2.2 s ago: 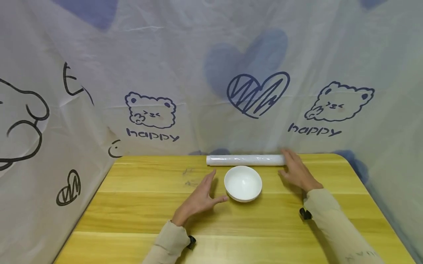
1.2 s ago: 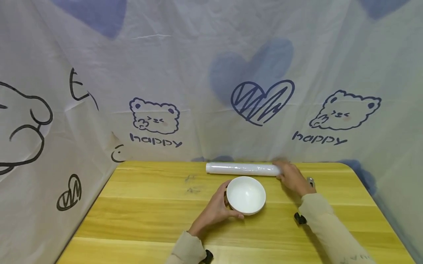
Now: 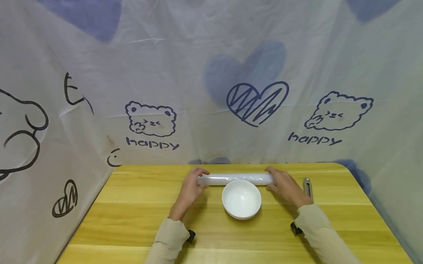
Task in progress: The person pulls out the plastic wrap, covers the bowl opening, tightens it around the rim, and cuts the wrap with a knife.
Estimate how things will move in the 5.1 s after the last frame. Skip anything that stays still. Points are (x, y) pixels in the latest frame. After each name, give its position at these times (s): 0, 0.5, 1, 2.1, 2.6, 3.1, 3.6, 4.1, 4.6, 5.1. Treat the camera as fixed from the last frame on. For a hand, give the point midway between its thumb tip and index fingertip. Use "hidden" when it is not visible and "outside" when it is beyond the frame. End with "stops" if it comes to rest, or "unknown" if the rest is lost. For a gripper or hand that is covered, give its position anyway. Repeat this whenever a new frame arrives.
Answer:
roll of plastic wrap: (237, 179) (238, 179) (237, 179) (238, 180) (238, 180) (238, 180) (238, 178) (239, 176) (238, 171) (239, 170)
left hand: (209, 179) (205, 178) (204, 178) (202, 173) (202, 171) (201, 168) (200, 164) (199, 155) (198, 146) (197, 140)
right hand: (261, 176) (263, 180) (265, 176) (269, 174) (266, 171) (267, 169) (268, 164) (270, 156) (272, 146) (274, 139)

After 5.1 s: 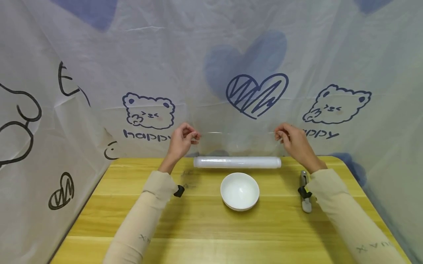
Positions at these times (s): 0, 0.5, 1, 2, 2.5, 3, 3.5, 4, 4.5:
roll of plastic wrap: (237, 162) (236, 164) (235, 166) (235, 170) (236, 173) stops
left hand: (196, 133) (195, 128) (193, 126) (192, 130) (189, 148) (191, 178) (192, 215) (196, 225) (201, 221)
right hand: (272, 132) (273, 127) (273, 125) (277, 130) (284, 149) (288, 183) (286, 218) (280, 228) (275, 221)

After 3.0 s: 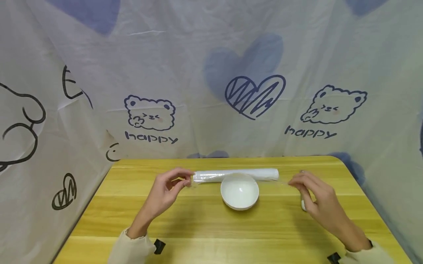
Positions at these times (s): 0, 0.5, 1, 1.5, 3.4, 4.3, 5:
white bowl: (240, 191) (240, 191) (240, 191) (240, 191) (240, 191) (232, 193) (219, 194)
roll of plastic wrap: (235, 174) (235, 173) (235, 175) (235, 175) (235, 175) (239, 180) (240, 194)
left hand: (191, 178) (192, 214) (196, 224) (201, 221) (216, 196) (224, 197) (210, 191)
right hand: (286, 181) (284, 216) (280, 227) (274, 220) unknown

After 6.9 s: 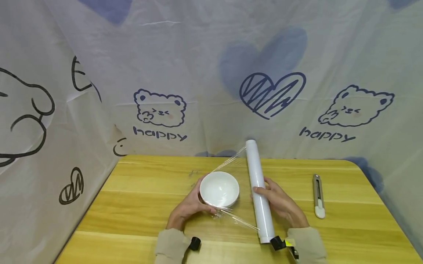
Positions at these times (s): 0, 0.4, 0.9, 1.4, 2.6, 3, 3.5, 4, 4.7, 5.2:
white bowl: (219, 191) (219, 191) (217, 190) (216, 190) (216, 189) (216, 190) (216, 190) (216, 189) (217, 187) (218, 181)
roll of plastic wrap: (258, 188) (262, 191) (266, 193) (270, 194) (271, 198) stops
grey and white utility knife: (319, 196) (319, 196) (319, 196) (319, 196) (318, 195) (317, 194) (320, 188) (318, 187) (319, 182) (286, 176)
left hand: (212, 189) (212, 189) (210, 190) (210, 190) (206, 187) (207, 188) (207, 188) (207, 187) (205, 184) (226, 161)
right hand: (252, 180) (257, 181) (261, 183) (264, 187) (311, 183) (314, 192) (313, 188) (312, 191) (313, 187) (278, 172)

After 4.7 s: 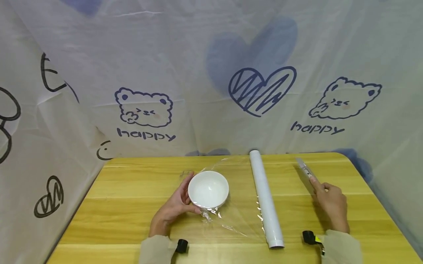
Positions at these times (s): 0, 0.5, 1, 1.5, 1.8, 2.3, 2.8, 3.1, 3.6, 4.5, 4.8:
grey and white utility knife: (312, 179) (279, 174) (251, 169) (258, 169) (258, 167) (257, 164) (257, 166) (257, 167) (259, 173) (258, 178) (258, 184)
left hand: (197, 186) (217, 161) (239, 154) (241, 155) stops
right hand: (307, 184) (271, 170) (250, 168) (256, 165) (256, 164) (253, 163) (255, 164) (256, 167) (257, 175) (257, 182) (257, 187)

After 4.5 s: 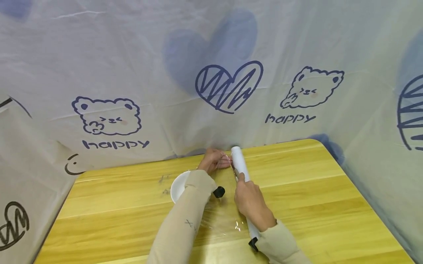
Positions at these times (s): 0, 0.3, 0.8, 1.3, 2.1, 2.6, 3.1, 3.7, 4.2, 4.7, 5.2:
white bowl: (183, 187) (183, 187) (183, 187) (183, 187) (183, 187) (183, 187) (183, 187) (183, 187) (195, 195) stops
grey and white utility knife: (237, 175) (237, 181) (239, 193) (242, 207) (249, 233) (255, 251) outside (289, 191) (298, 174) stops
left hand: (224, 155) (224, 154) (223, 153) (224, 154) (224, 154) (225, 153) (224, 149) (202, 158) (183, 184) (187, 189) (186, 191)
right hand: (237, 178) (237, 184) (239, 196) (241, 207) (250, 235) (253, 254) outside (285, 198) (288, 171) (289, 164) (289, 165)

